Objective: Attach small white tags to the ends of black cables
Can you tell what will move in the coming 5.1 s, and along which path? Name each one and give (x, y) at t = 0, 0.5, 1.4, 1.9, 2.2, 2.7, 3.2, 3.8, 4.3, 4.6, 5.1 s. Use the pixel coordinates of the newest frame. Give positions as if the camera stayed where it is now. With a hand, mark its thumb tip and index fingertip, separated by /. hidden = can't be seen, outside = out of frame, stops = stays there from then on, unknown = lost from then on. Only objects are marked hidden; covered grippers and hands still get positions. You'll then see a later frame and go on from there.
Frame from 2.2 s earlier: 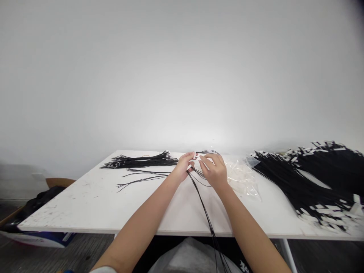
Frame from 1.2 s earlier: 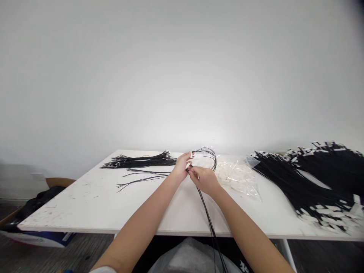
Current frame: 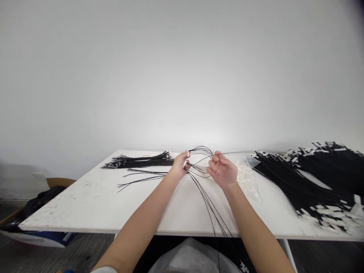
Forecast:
left hand: (189, 150)/(190, 153) (189, 151)/(190, 153) (191, 150)/(193, 151) (191, 149)/(193, 150) (192, 150)/(193, 152) (191, 149)/(193, 150) (191, 149)/(193, 150) (192, 149)/(195, 152) (194, 150)/(197, 154) (196, 152)/(198, 155) (196, 152)/(199, 155)
right hand: (220, 155)/(214, 155) (243, 148)/(236, 148) (209, 163)/(209, 166) (209, 163)/(209, 165) (209, 163)/(210, 166) (209, 164)/(209, 166) (209, 164)/(208, 166) (209, 160)/(205, 160) (203, 159)/(203, 156) (202, 159)/(203, 160) (202, 160)/(201, 161)

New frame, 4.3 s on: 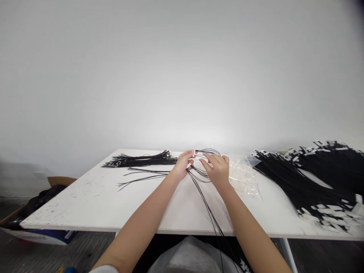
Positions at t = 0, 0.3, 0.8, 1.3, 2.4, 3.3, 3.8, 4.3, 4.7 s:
left hand: (195, 149)/(197, 153) (197, 151)/(198, 154) (197, 151)/(199, 154) (197, 152)/(200, 155) (192, 148)/(194, 151) (188, 147)/(191, 150) (188, 147)/(189, 150) (188, 148)/(190, 150) (191, 148)/(193, 150)
right hand: (203, 158)/(203, 155) (203, 158)/(204, 159) (203, 159)/(201, 160) (203, 159)/(201, 161) (206, 161)/(202, 158) (194, 170)/(194, 174) (203, 161)/(199, 163) (247, 147)/(238, 146) (209, 155)/(208, 154)

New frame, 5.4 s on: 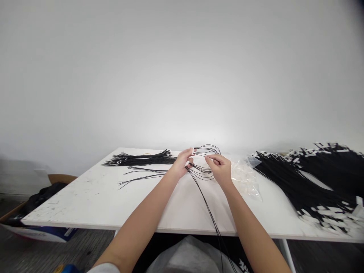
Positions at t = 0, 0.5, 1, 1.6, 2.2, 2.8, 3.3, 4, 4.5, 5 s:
right hand: (208, 157)/(206, 159) (204, 161)/(202, 161) (203, 162)/(200, 163) (203, 162)/(200, 159) (190, 176)/(192, 175) (193, 172)/(193, 174) (193, 167)/(192, 166) (218, 151)/(213, 150) (240, 148)/(232, 147) (209, 156)/(208, 158)

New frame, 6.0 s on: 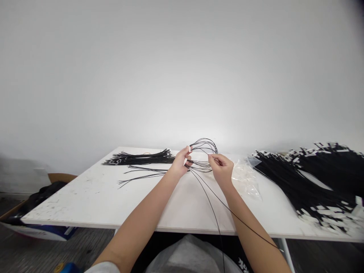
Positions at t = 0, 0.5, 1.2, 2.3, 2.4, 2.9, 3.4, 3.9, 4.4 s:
right hand: (211, 158)/(209, 159) (211, 158)/(210, 160) (211, 158)/(211, 162) (210, 161)/(211, 167) (210, 162)/(210, 168) (207, 166)/(208, 172) (206, 167)/(206, 172) (210, 164)/(209, 169) (210, 164)/(210, 168)

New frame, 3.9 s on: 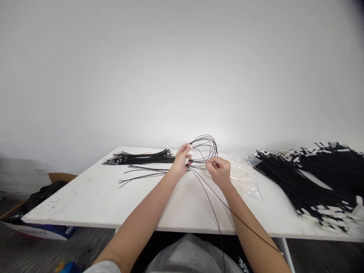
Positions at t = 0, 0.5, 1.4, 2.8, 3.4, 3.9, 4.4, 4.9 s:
black cable bundle with white connectors: (200, 162) (200, 162) (200, 162) (199, 166) (199, 167) (200, 170) stops
left hand: (191, 144)/(191, 144) (191, 144)/(192, 144) (190, 144)/(191, 144) (195, 147)/(196, 148) (196, 148)/(196, 149) (198, 150)/(198, 151) stops
right hand: (210, 163)/(210, 168) (210, 164)/(210, 168) (210, 165)/(211, 169) (206, 160)/(205, 151) (207, 160)/(204, 154) (204, 160)/(203, 158) stops

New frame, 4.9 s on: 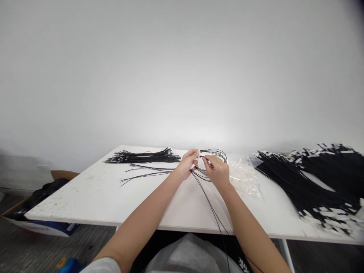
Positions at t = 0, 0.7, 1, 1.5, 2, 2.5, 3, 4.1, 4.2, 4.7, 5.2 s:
black cable bundle with white connectors: (201, 170) (201, 170) (202, 166) (202, 168) (202, 168) (202, 168) (202, 167) (201, 161) (202, 162) (201, 167) (202, 169)
left hand: (200, 150)/(201, 153) (201, 151)/(201, 153) (196, 148)/(197, 149) (198, 149)/(198, 151) (198, 149)/(198, 150) (198, 149)/(199, 151) (197, 150)/(199, 152) (188, 147)/(189, 149) (190, 147)/(190, 148) (195, 148)/(195, 152) (198, 150)/(199, 152)
right hand: (206, 159)/(204, 159) (206, 159)/(204, 158) (211, 157)/(210, 154) (208, 157)/(205, 153) (210, 156)/(208, 155) (208, 156)/(207, 155) (209, 156)/(206, 150) (222, 152)/(218, 151) (239, 149)/(233, 147) (209, 157)/(208, 156) (209, 156)/(208, 158)

